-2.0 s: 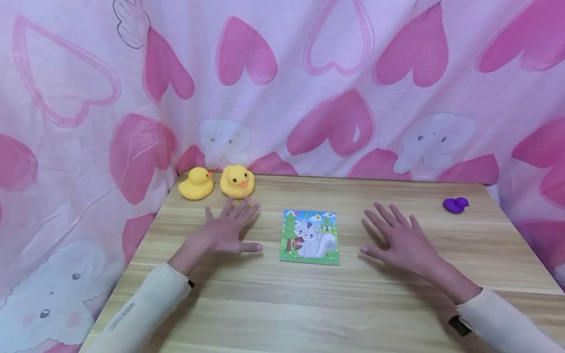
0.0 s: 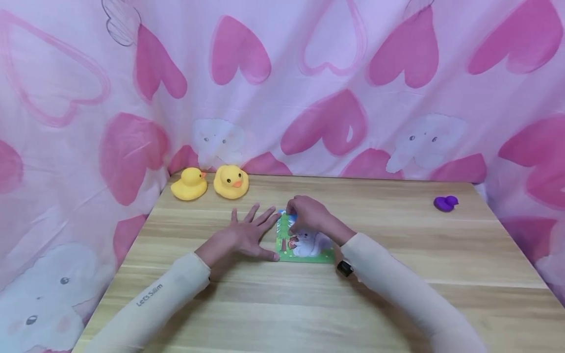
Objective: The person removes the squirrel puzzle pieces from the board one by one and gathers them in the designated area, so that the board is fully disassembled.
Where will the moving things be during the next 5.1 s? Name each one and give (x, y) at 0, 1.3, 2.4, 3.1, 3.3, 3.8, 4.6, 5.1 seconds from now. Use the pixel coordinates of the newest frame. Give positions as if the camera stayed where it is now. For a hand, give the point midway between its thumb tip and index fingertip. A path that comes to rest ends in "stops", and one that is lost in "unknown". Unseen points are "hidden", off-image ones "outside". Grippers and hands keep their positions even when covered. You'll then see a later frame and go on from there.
puzzle piece with green treetop: (290, 220) (306, 209) (343, 210) stops
right hand: (290, 226) (307, 211) (344, 209) (309, 221) (305, 224) (304, 225) (305, 223) (307, 220)

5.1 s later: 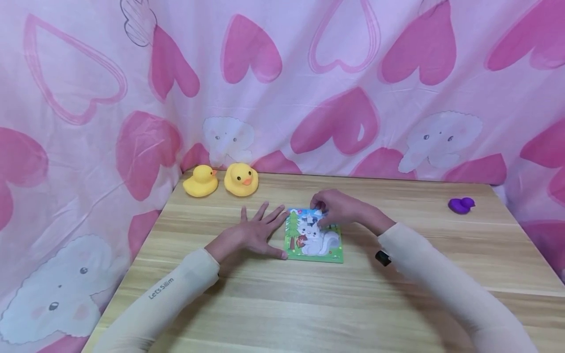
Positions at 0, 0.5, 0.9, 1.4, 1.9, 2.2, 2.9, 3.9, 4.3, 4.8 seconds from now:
puzzle piece with blue sky: (313, 214) (344, 203) (365, 205) (371, 209) stops
puzzle piece with sky and small trees: (330, 220) (330, 220) (330, 220) (330, 220) (330, 220) (330, 220) (330, 220) (329, 220) (328, 219) (348, 208)
right hand: (316, 219) (347, 205) (369, 208) (375, 211) (365, 206) (350, 210) (330, 225) (331, 224) (333, 220) (350, 210)

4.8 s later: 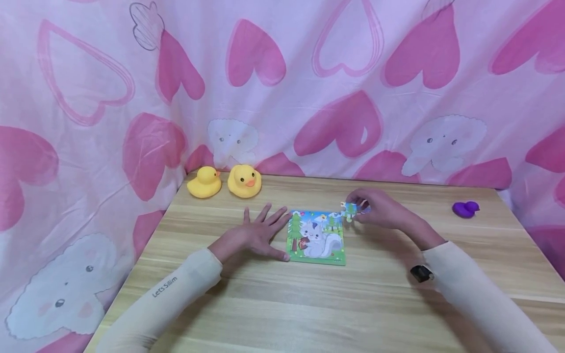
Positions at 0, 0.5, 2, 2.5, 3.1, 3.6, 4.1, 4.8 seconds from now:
puzzle piece with sky and small trees: (350, 210) (371, 209) (393, 215) stops
right hand: (352, 212) (377, 209) (398, 216) (392, 208) (355, 213) (322, 229) (306, 240) (300, 239)

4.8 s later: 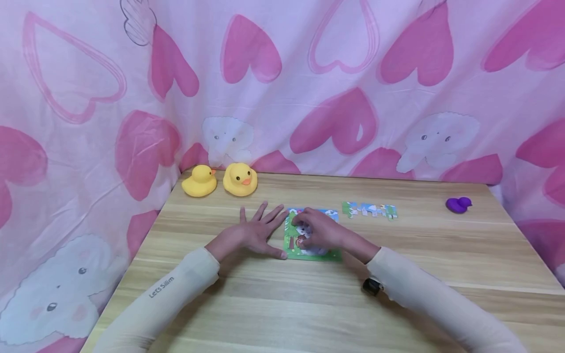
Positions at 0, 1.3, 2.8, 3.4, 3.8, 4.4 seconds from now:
puzzle piece with tree and squirrel cheek: (298, 231) (298, 231) (315, 218) (352, 221) (353, 225) (352, 226)
right hand: (297, 237) (297, 236) (310, 225) (351, 224) (354, 228) (352, 229)

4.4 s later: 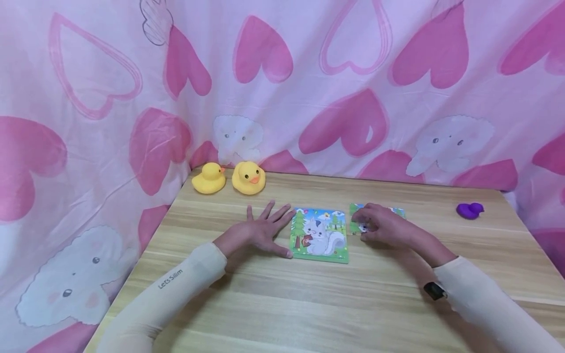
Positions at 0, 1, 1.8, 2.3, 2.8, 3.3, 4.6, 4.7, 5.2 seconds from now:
puzzle piece with white squirrel face: (320, 234) (320, 234) (319, 234) (319, 232) (322, 234) (355, 231) (381, 232) stops
right hand: (359, 231) (317, 239) (320, 234) (322, 232) (326, 233) (359, 230) (384, 232) (383, 231) (363, 232)

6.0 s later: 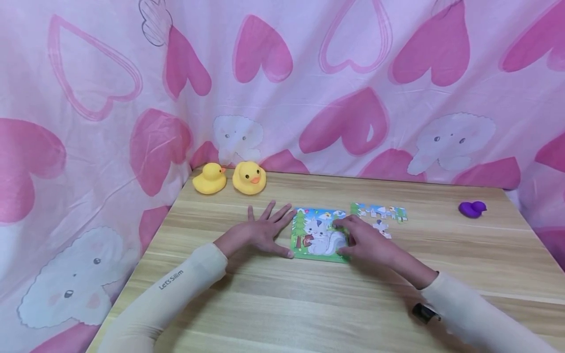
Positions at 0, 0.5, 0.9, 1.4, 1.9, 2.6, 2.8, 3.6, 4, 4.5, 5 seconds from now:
puzzle piece with squirrel tail: (337, 235) (337, 235) (336, 235) (335, 233) (335, 231) (374, 223) (391, 225) (403, 232) (403, 233) (405, 233) (408, 234)
right hand: (337, 238) (334, 239) (334, 237) (333, 236) (335, 234) (377, 226) (393, 226) (407, 233) (405, 232) (384, 224) (345, 230)

